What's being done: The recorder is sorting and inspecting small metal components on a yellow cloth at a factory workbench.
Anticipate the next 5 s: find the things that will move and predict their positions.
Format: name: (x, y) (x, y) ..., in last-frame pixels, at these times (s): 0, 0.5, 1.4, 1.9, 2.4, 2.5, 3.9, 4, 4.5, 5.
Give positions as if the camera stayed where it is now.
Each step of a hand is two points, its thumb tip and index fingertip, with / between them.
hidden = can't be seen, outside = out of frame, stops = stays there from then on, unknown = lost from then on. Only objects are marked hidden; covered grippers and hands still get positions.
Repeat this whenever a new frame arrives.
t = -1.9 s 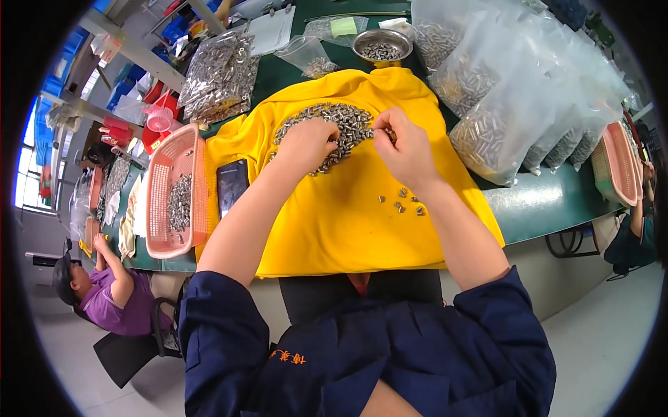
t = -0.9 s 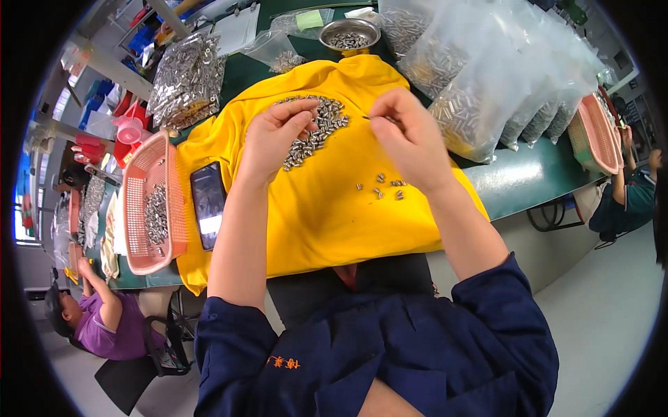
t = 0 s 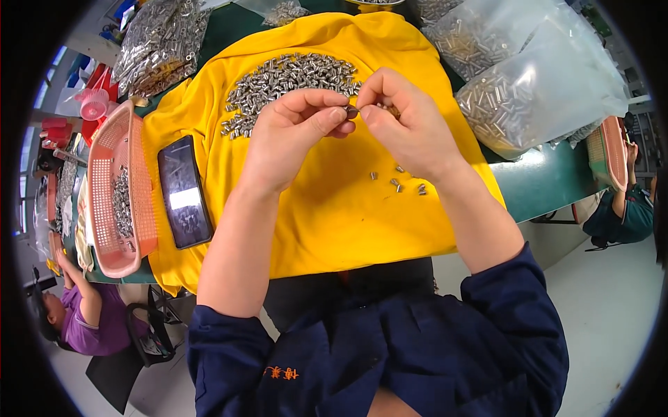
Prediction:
thin metal gauge pin: (358, 111) (353, 116) (356, 110) (357, 118) (382, 81) (382, 79) (356, 110) (356, 112) (357, 114) (349, 127)
left hand: (335, 111)/(344, 99) (342, 118)/(347, 108) (333, 109)/(340, 102) (339, 117)/(344, 107) (366, 159)/(376, 148) (348, 139)/(356, 127) (333, 112)/(340, 102) (334, 113)/(342, 102) (335, 113)/(343, 103) (344, 130)/(342, 119)
right hand: (369, 112)/(369, 110) (363, 116)/(368, 112) (369, 110)/(367, 109) (368, 117)/(370, 110) (392, 82)/(388, 81) (390, 82)/(387, 81) (369, 110)/(366, 107) (369, 112)/(367, 110) (370, 114)/(368, 111) (360, 126)/(363, 122)

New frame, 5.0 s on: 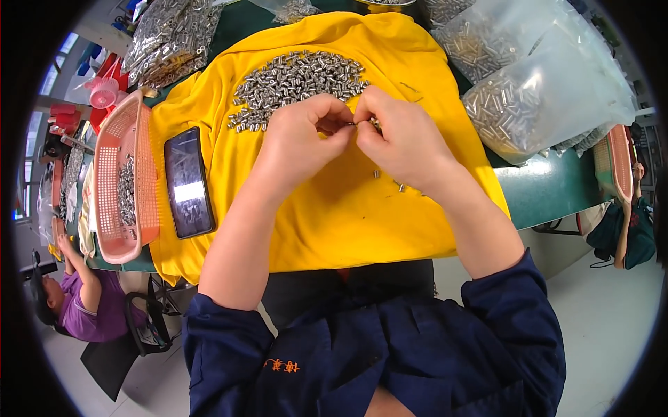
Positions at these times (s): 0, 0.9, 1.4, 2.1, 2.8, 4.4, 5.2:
thin metal gauge pin: (354, 124) (361, 107) (363, 112) (381, 83) (368, 96) (358, 118) (358, 119)
left hand: (349, 127)/(348, 117) (340, 107)/(349, 97) (347, 115)/(351, 106) (327, 110)/(322, 104) (325, 99)/(330, 93) (344, 116)/(348, 110) (343, 121)/(348, 111)
right hand: (365, 124)/(368, 120) (372, 109)/(374, 107) (370, 111)/(372, 106) (392, 85)/(392, 83) (382, 98)/(380, 94) (367, 116)/(367, 112) (367, 119)/(368, 113)

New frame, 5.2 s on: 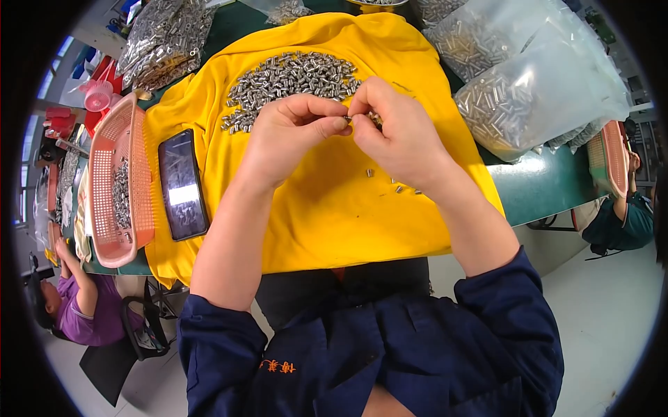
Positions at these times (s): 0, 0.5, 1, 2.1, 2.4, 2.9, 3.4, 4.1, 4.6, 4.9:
thin metal gauge pin: (351, 119) (357, 106) (365, 92) (359, 96) (354, 111) (351, 118) (352, 106) (349, 112) (351, 114) (390, 72)
small metal sleeve: hidden hidden hidden (335, 100) (347, 114) (347, 119) hidden hidden hidden hidden
left hand: (337, 121)/(341, 111) (338, 117)/(340, 108) (356, 5)/outside (322, 104)/(326, 95) (331, 113)/(338, 101) (338, 120)/(342, 111) (325, 118)/(335, 112) (328, 111)/(335, 100) (338, 115)/(343, 107) (366, 165)/(378, 156)
right hand: (360, 119)/(361, 112) (356, 116)/(358, 109) (379, 94)/(379, 90) (369, 100)/(369, 94) (361, 111)/(362, 108) (358, 120)/(361, 114) (361, 106)/(363, 106) (360, 113)/(360, 109) (360, 112)/(362, 109) (394, 76)/(393, 75)

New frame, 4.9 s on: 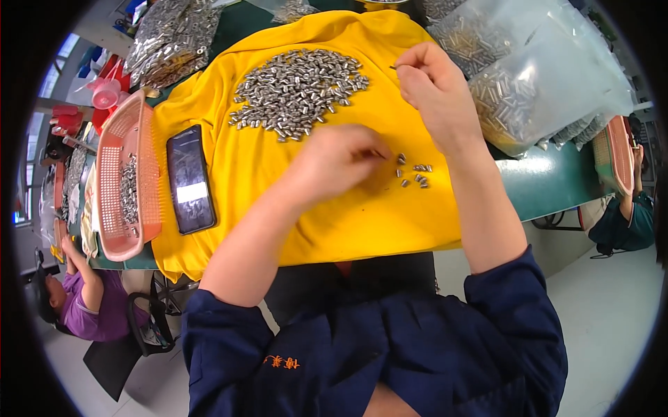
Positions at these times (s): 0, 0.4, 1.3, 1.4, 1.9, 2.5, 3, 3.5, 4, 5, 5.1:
thin metal gauge pin: (394, 68) (371, 81) (358, 115) (357, 118) (380, 90) (357, 110) (356, 113) (361, 111) (380, 86) (385, 70) (382, 71)
small metal sleeve: hidden hidden hidden hidden (320, 103) (350, 110) (353, 114) (352, 110) hidden hidden hidden
left hand: (371, 160)/(383, 151) (323, 110)/(327, 105) (342, 119)/(348, 110) (343, 121)/(348, 112) (316, 111)/(320, 102) (335, 110)/(342, 100) (348, 113)/(349, 105) (347, 117)/(350, 103) (289, 67)/(291, 60) (332, 82)/(342, 72) (334, 94)/(346, 84)
right hand: (398, 71)/(396, 71) (381, 81)/(380, 78) (368, 115)/(369, 110) (367, 118)/(368, 112) (384, 95)/(384, 92) (366, 108)/(364, 106) (363, 113)/(366, 106) (368, 105)/(363, 98) (393, 88)/(392, 82) (395, 73)/(391, 69) (393, 74)/(389, 70)

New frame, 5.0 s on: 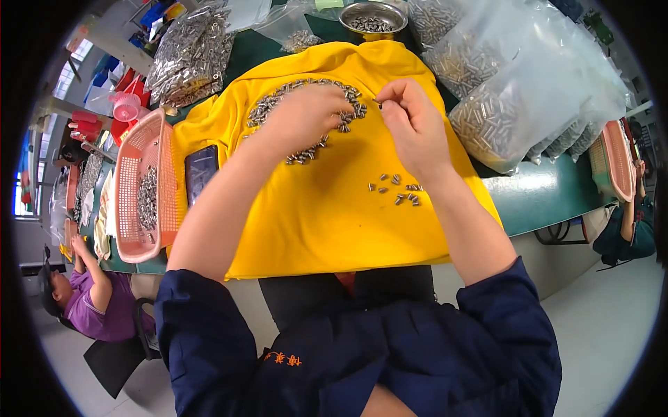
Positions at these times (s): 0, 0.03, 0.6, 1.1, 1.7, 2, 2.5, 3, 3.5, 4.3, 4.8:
thin metal gauge pin: (377, 102) (375, 103) (367, 111) (355, 132) (355, 137) (354, 141) (358, 133) (356, 136) (355, 138) hidden hidden
small metal sleeve: hidden hidden hidden (342, 130) (350, 139) (352, 143) hidden hidden hidden hidden hidden
small metal sleeve: hidden hidden hidden hidden hidden hidden (340, 132) (351, 138) (353, 139) hidden hidden
left hand: (334, 112)/(342, 103) (336, 122)/(347, 113) (333, 125)/(334, 121) (328, 127)/(341, 120) (337, 139)/(345, 129) (344, 142)/(349, 134) (329, 131)/(330, 124) (335, 136)/(342, 129) (341, 139)/(345, 131) (335, 132)/(335, 131) (325, 140)/(330, 132)
right hand: (386, 104)/(383, 101) (384, 105)/(380, 101) (377, 113)/(373, 109) (365, 129)/(363, 128) (364, 138)/(362, 135) (362, 142)/(363, 135) (368, 132)/(371, 128) (364, 136)/(362, 133) (361, 136)/(364, 133) (377, 110)/(375, 104) (360, 117)/(359, 112)

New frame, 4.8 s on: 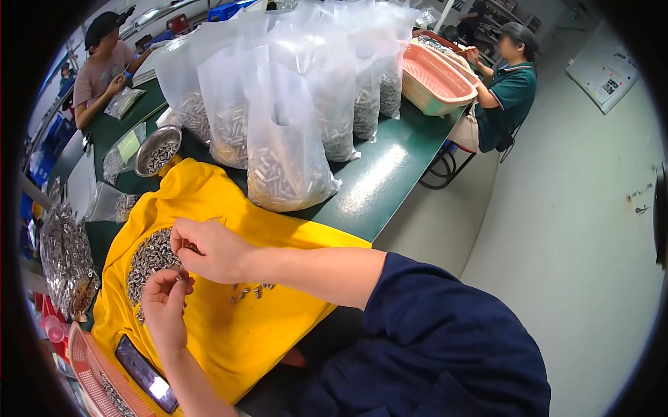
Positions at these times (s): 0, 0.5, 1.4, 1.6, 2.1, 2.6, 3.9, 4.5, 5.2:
thin metal gauge pin: hidden (192, 269) (196, 253) (193, 259) (193, 268) (191, 266) (192, 265) (197, 267) (191, 260)
left hand: (182, 281)/(180, 273) (189, 281)/(186, 268) (181, 273)/(181, 266) (192, 276)/(190, 265) (185, 276)/(183, 265) (186, 271)/(184, 263) (189, 274)/(186, 263) (196, 273)/(193, 265) (185, 272)/(185, 261)
right hand: (183, 254)/(181, 249) (196, 264)/(195, 265) (199, 251)/(200, 251) (196, 256)/(198, 253) (196, 263)/(195, 263) (195, 260)/(194, 258) (197, 258)/(197, 257) (201, 264)/(200, 261) (194, 255)/(194, 254)

